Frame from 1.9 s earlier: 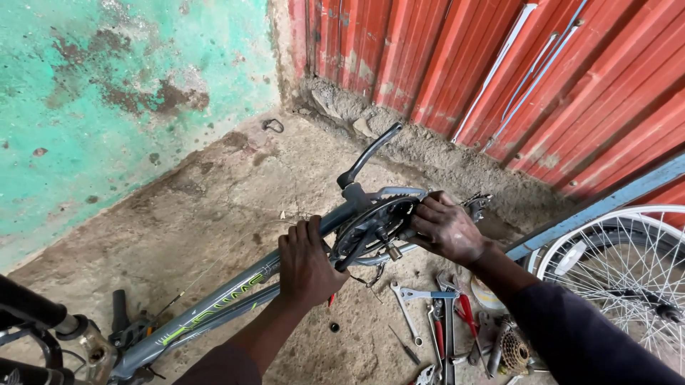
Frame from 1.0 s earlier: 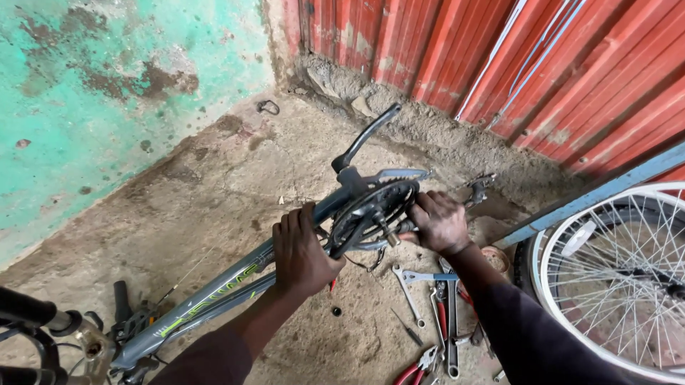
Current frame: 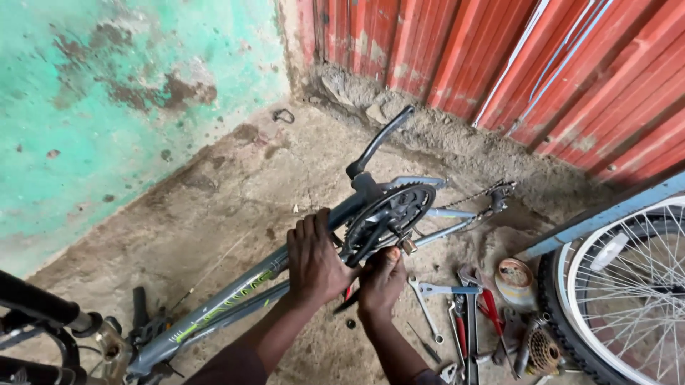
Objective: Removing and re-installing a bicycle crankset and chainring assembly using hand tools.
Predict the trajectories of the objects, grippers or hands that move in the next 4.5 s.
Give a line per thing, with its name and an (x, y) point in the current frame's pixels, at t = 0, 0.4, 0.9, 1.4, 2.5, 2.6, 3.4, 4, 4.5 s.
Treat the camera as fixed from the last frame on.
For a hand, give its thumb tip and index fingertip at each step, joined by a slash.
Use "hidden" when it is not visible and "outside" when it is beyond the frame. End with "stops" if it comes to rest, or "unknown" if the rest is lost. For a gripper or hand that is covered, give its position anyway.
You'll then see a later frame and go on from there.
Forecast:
crank puller with black handle: (396, 244) (396, 240) (397, 240) (408, 229) (413, 235) (404, 240) (377, 242) (397, 256) (390, 254)
left hand: (364, 263)/(321, 209) (360, 264)/(321, 209) (355, 260)/(322, 210) (350, 259)/(323, 209) (359, 263)/(324, 210) (366, 261)/(322, 209) (353, 244)/(326, 208) stops
right hand: (393, 251)/(376, 264) (393, 248)/(377, 259) (395, 243)/(385, 250) (414, 230)/(426, 216) (408, 248)/(419, 232) (398, 249)/(401, 240) (380, 255)/(369, 251) (401, 258)/(395, 248) (366, 258)/(360, 268)

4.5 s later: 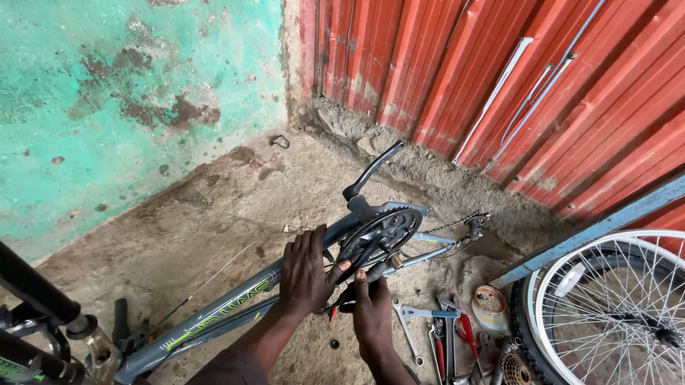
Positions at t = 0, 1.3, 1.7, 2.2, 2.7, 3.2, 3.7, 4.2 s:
black crankset with chainrings: (380, 238) (380, 238) (380, 238) (380, 238) (382, 250) (384, 260) (402, 262) (482, 250)
crank puller with black handle: (379, 268) (400, 256) (381, 268) (377, 267) (383, 276) (385, 285) (402, 289) (494, 268)
left hand: (349, 258)/(321, 224) (345, 259)/(319, 224) (345, 259)/(319, 223) (343, 260)/(320, 222) (348, 276)/(330, 233) (333, 275)/(332, 240) (366, 304)/(352, 270) (451, 335)/(458, 303)
right hand: (358, 270)/(351, 281) (427, 242)/(413, 241) (369, 267)/(380, 259) (368, 263)/(386, 266) (367, 267)/(380, 275) (364, 275)/(364, 279) (380, 283)/(378, 288) (468, 294)/(433, 279)

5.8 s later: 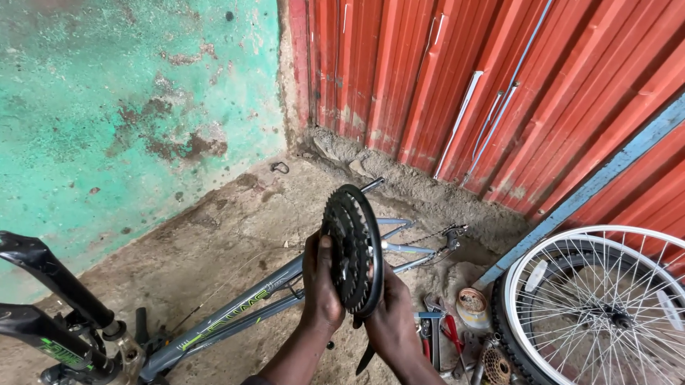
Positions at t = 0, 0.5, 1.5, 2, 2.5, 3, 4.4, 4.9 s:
black crankset with chainrings: (352, 250) (339, 248) (330, 254) (326, 246) (310, 256) (310, 259) (354, 255) (359, 250)
crank puller with black handle: (382, 260) (368, 245) (360, 244) (349, 248) (336, 253) (336, 255) hidden hidden
left hand: (323, 241)/(336, 230) (311, 245)/(329, 230) (280, 217)/(331, 219) (279, 222)/(333, 217) (270, 216)/(307, 230) (265, 209)/(294, 213) (303, 238)/(300, 282) (319, 235)/(308, 279)
right hand: (354, 272)/(345, 275) (366, 275)/(364, 269) (370, 278)/(341, 290) (369, 272)/(353, 287) (344, 276)/(339, 288) (345, 283)/(340, 298) (360, 297)/(342, 302) (365, 284)/(344, 289)

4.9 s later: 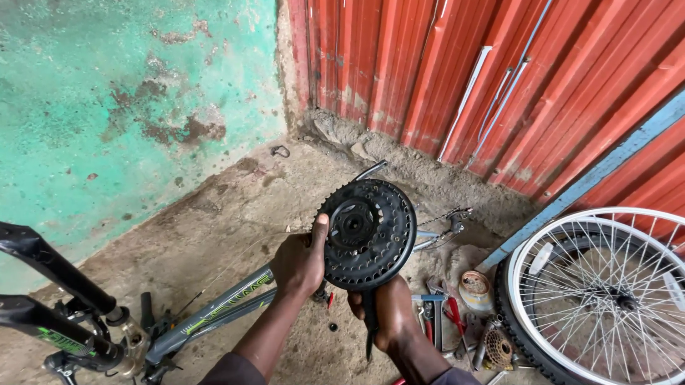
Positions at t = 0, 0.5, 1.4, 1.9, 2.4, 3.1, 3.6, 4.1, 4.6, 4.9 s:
black crankset with chainrings: (364, 233) (375, 237) (372, 220) (331, 216) (320, 223) (315, 227) (329, 224) (358, 244) (351, 226) (304, 216)
crank puller with black handle: hidden hidden hidden (362, 223) (349, 224) (342, 230) (358, 237) (396, 243) (381, 236) (323, 221)
left hand: (322, 218)/(312, 262) (336, 218)/(320, 259) (325, 218)/(325, 267) (318, 219)/(356, 220) (293, 209)/(349, 205) (310, 219)/(341, 208) (324, 231)/(367, 247) (328, 244)/(352, 285) (325, 227)/(338, 249) (294, 217)/(348, 212)
right hand: (370, 268)/(348, 272) (379, 280)/(368, 281) (366, 247)/(351, 254) (357, 236)/(355, 243) (348, 244)/(345, 246) (340, 259)/(349, 230) (353, 255)/(367, 238) (395, 252)/(420, 214) (386, 245)/(390, 243) (310, 293)/(316, 280)

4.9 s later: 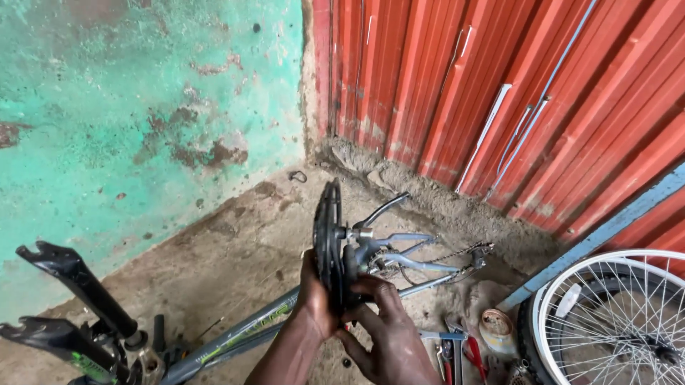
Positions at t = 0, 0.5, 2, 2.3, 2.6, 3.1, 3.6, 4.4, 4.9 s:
black crankset with chainrings: (330, 244) (354, 251) (349, 249) (360, 256) (373, 264) (361, 263) (366, 264) (371, 249) (379, 256)
crank puller with black handle: (352, 251) (379, 271) (368, 269) (377, 274) (391, 284) (381, 280) (384, 281) (388, 261) (391, 270)
left hand: (320, 244)/(373, 242) (333, 262)/(372, 268) (343, 260)/(372, 271) (351, 257)/(379, 272) (358, 258)/(374, 286) (339, 257)/(369, 281) (349, 259)/(374, 283) (351, 252)/(377, 271) (356, 254)/(382, 273)
right hand: (338, 325)/(343, 312) (372, 298)/(384, 290) (382, 302)/(373, 293) (368, 294)/(378, 267) (377, 289)/(388, 269) (418, 263)/(393, 293) (395, 279)/(405, 273) (438, 244)/(402, 285) (414, 260)/(409, 275)

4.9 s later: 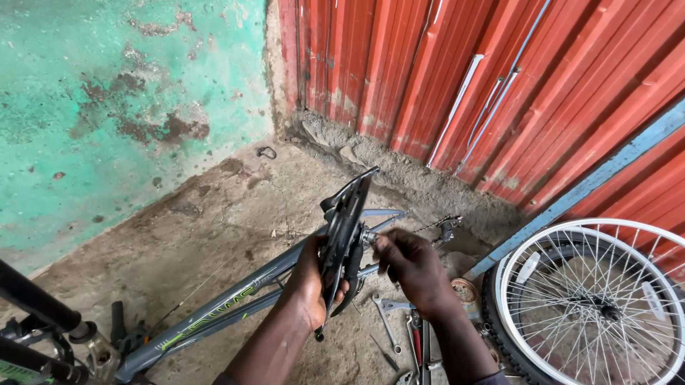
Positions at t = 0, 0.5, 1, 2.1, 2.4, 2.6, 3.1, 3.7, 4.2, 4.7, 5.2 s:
black crankset with chainrings: (345, 237) (331, 242) (333, 245) (337, 222) (335, 225) (334, 225) (339, 229) (338, 225) (336, 223) (328, 218) (294, 212)
crank puller with black handle: (358, 252) (351, 256) (352, 257) (357, 248) (352, 250) (347, 254) (350, 254) (352, 253) (350, 251) (346, 247) (315, 235)
left hand: (321, 236)/(348, 256) (315, 242)/(338, 263) (307, 229)/(346, 270) (345, 240)/(341, 250) (343, 240)/(336, 258) (344, 241)/(339, 254) (345, 248)/(332, 257) (347, 246)/(331, 250) (345, 245)/(329, 251) (333, 243)/(320, 245) (301, 230)/(292, 236)
right hand: (381, 241)/(376, 256) (365, 246)/(370, 255) (371, 241)/(364, 262) (349, 262)/(361, 244) (342, 266)/(354, 248) (370, 247)/(362, 279) (366, 246)/(362, 270) (356, 256)/(367, 260) (355, 256)/(365, 260) (368, 247)/(395, 222) (383, 219)/(367, 247)

